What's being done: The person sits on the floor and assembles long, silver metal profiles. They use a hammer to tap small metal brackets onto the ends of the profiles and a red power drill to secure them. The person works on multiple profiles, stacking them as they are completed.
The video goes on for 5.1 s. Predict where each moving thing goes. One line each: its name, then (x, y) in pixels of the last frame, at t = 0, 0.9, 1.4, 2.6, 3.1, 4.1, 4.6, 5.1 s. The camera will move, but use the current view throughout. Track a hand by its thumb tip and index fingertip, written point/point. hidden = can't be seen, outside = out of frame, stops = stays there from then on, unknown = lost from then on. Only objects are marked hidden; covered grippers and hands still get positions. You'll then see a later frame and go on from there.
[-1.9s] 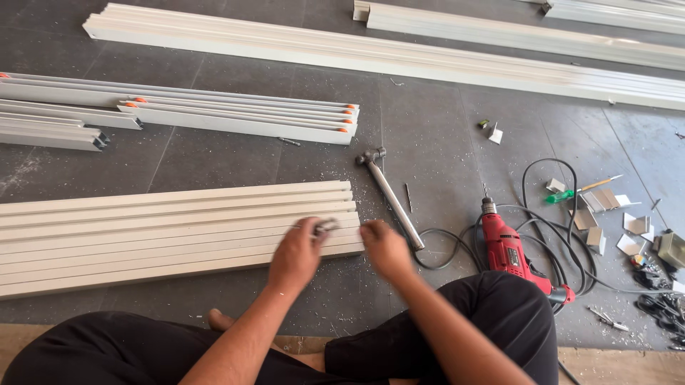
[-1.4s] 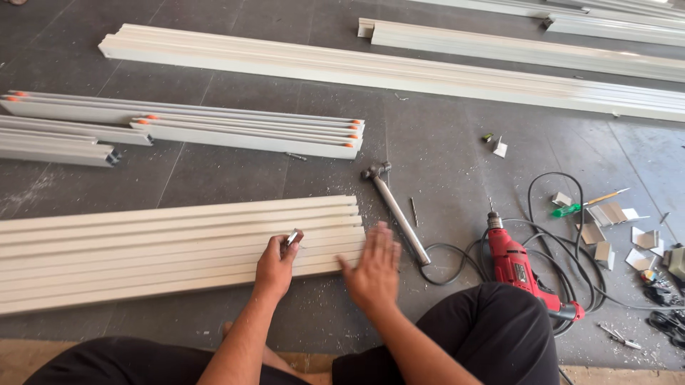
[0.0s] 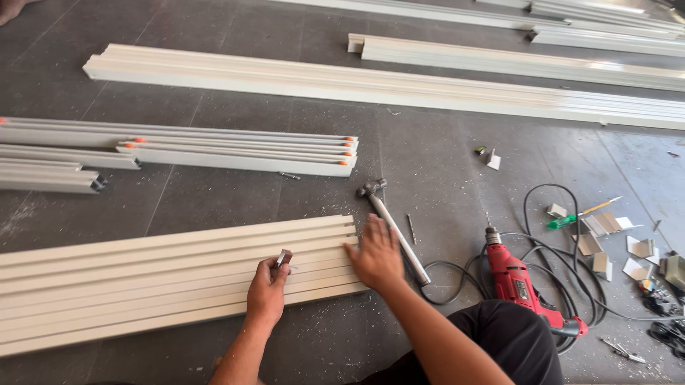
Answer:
ball-peen hammer with silver handle: (393, 228) (393, 228) (393, 228) (387, 219) (438, 192) (403, 255) (398, 229) (397, 225)
small metal bracket: (283, 259) (354, 282) (356, 289) (358, 290) (360, 290) (360, 289) (350, 277) (354, 276)
left hand: (286, 265)/(282, 262) (353, 292)/(345, 279) (351, 302)/(346, 286) (357, 302)/(353, 287) (357, 301)/(355, 286) (358, 301)/(354, 285) (348, 287)/(343, 273) (352, 285)/(346, 273)
right hand: (346, 243)/(368, 220) (367, 288)/(368, 288) (392, 257)/(388, 258) (401, 253)/(406, 240) (422, 215)/(424, 225) (406, 273)/(422, 266) (396, 245)/(417, 258) (393, 241)/(416, 257)

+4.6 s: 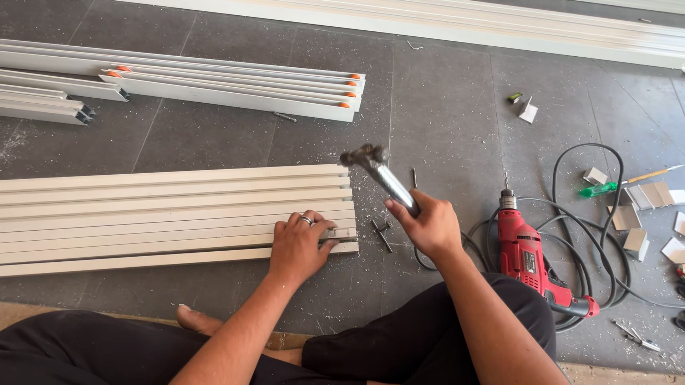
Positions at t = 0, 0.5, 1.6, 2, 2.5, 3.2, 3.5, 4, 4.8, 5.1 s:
ball-peen hammer with silver handle: (392, 185) (392, 180) (386, 184) (387, 216) (389, 216) (401, 183) (400, 184) (398, 185) (394, 191) (390, 210)
left hand: (334, 244)/(331, 229) (340, 241)/(335, 229) (342, 242)/(336, 229) (341, 241)/(336, 230) (340, 244)/(335, 231) (339, 230)/(330, 219) (338, 227)/(330, 215) (341, 229)/(334, 218) stops
right hand: (387, 203)/(411, 218) (384, 198)/(410, 218) (379, 202)/(408, 222) (390, 233)/(414, 232) (394, 234)/(424, 235) (395, 200)/(420, 217) (392, 200)/(419, 218) (390, 202)/(415, 216) (389, 208)/(413, 217) (391, 229)/(416, 228)

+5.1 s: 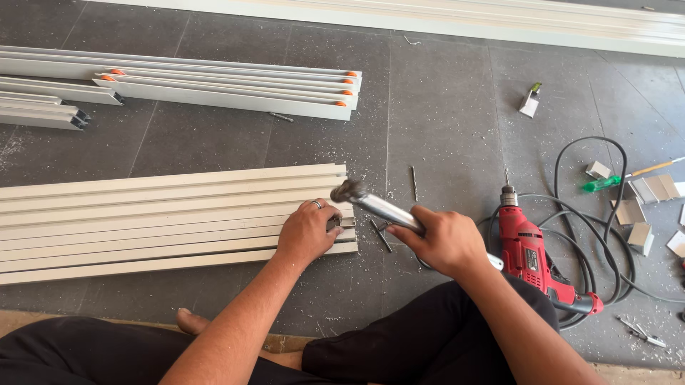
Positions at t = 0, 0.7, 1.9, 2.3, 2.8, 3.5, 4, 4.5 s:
ball-peen hammer with silver handle: (390, 213) (398, 182) (396, 185) (396, 186) (394, 189) (389, 217) (396, 189) (396, 188)
small metal bracket: (342, 222) (347, 210) (340, 213) (340, 213) (341, 214) (341, 213) (335, 196) (338, 205)
left hand: (342, 232)/(337, 220) (346, 219)/(337, 210) (339, 222)/(333, 210) (340, 223)/(333, 211) (340, 223)/(334, 211) (339, 222)/(333, 208) (334, 207)/(325, 195) (337, 215)/(331, 202)
right hand: (392, 230)/(418, 229) (393, 201)/(419, 216) (391, 202)/(415, 219) (390, 202)/(415, 220) (389, 205)/(416, 221) (389, 232)/(414, 233) (397, 206)/(421, 218) (395, 204)/(421, 218)

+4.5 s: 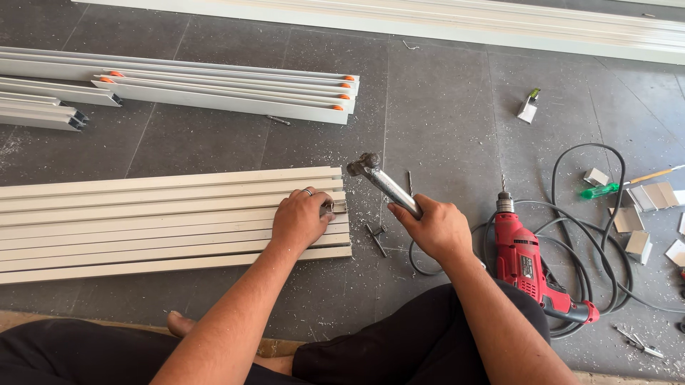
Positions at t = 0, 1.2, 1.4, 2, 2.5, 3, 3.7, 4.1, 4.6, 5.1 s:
ball-peen hammer with silver handle: (393, 191) (393, 188) (383, 208) (396, 183) (395, 185) (394, 185) (386, 182) (384, 189) stops
small metal bracket: (335, 207) (336, 207) (335, 210) (331, 196) (333, 194) (333, 195) (334, 196) (334, 195) (326, 178) (331, 185)
left hand: (333, 217)/(327, 205) (335, 218)/(329, 205) (333, 220)/(327, 207) (325, 205)/(320, 193) (330, 207)/(324, 190) (331, 206)/(324, 190) (330, 207)/(326, 194) (331, 205)/(326, 192) (324, 189)/(317, 175) (327, 197)/(322, 181)
right hand: (391, 207)/(418, 222) (387, 210)/(405, 217) (381, 224)/(407, 231) (395, 202)/(419, 222) (391, 203)/(415, 224) (391, 203)/(416, 225) (382, 206)/(403, 215) (386, 210)/(410, 223) (390, 204)/(413, 224) (388, 205)/(410, 223)

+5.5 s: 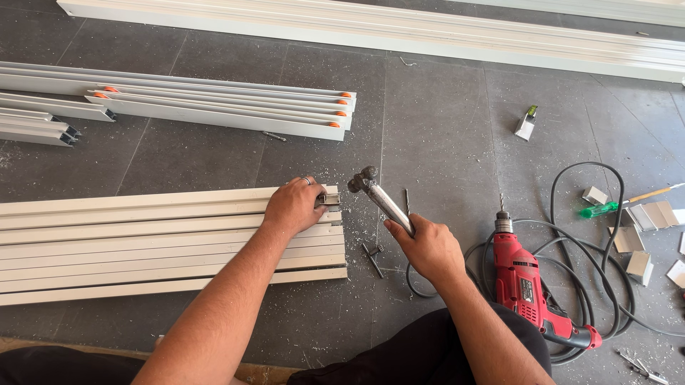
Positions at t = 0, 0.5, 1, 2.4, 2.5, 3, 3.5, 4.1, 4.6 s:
ball-peen hammer with silver handle: (389, 205) (381, 205) (365, 210) (383, 205) (383, 205) (380, 203) (356, 196) (386, 189) (384, 196)
small metal bracket: (329, 200) (329, 201) (327, 201) (326, 190) (326, 190) (328, 190) (329, 191) (327, 173) (307, 166)
left hand: (324, 211)/(319, 197) (325, 211)/(321, 198) (325, 211)/(321, 197) (320, 199)/(318, 188) (320, 199)/(318, 187) (324, 201)/(322, 187) (327, 200)/(326, 186) (326, 181)/(315, 170) (319, 263)/(301, 215)
right hand: (387, 224)/(409, 244) (382, 224)/(401, 235) (373, 234)/(389, 235) (384, 221)/(402, 234) (385, 221)/(402, 234) (382, 220)/(399, 224) (364, 218)/(385, 223) (391, 215)/(401, 199) (532, 298)/(547, 253)

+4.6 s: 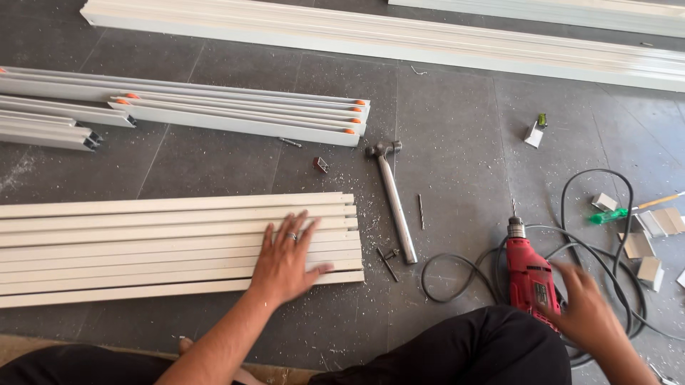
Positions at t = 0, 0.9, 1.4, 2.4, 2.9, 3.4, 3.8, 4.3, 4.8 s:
red corded power drill: (532, 283) (578, 243) (418, 276) (384, 274) (342, 267) (356, 269) (364, 268) (348, 267) (374, 251)
left hand: (332, 264)/(314, 216) (325, 289)/(327, 231) (332, 289)/(332, 230) (335, 290)/(336, 233) stops
right hand: (536, 300)/(550, 257) (587, 262)/(606, 221) (438, 305)/(423, 244) (405, 297)/(406, 253) (381, 301)/(364, 262) (408, 314)/(375, 264) (413, 314)/(374, 271) (401, 300)/(362, 266) (419, 290)/(398, 240)

